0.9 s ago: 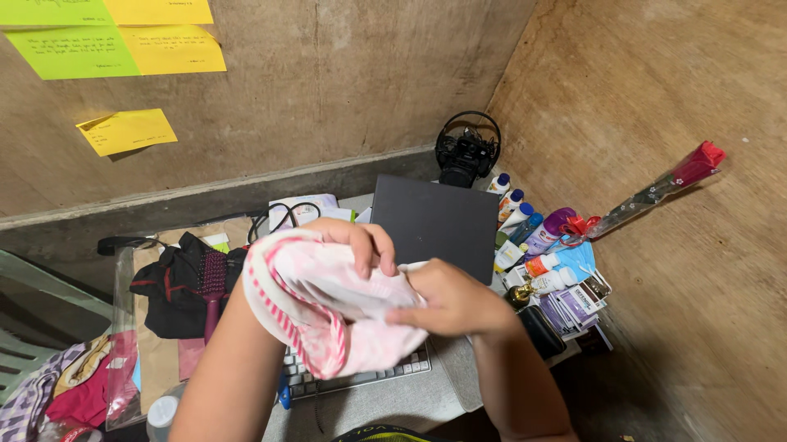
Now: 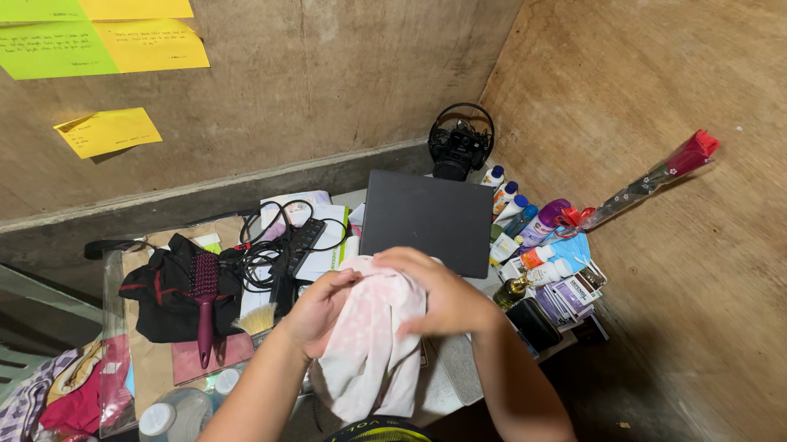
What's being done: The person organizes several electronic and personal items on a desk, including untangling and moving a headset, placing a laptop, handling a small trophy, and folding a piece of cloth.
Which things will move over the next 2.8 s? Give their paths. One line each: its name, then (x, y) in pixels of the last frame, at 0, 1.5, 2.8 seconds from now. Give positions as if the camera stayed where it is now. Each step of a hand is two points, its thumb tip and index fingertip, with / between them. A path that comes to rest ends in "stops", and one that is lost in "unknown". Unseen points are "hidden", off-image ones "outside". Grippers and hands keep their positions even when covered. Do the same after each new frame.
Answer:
pink and white cloth: (371, 338) (403, 389) (362, 400)
left hand: (351, 275)/(397, 282) (407, 379)/(412, 363) (353, 376)/(354, 368)
right hand: (407, 316)/(380, 263) (419, 387)/(398, 344) (369, 384)/(373, 369)

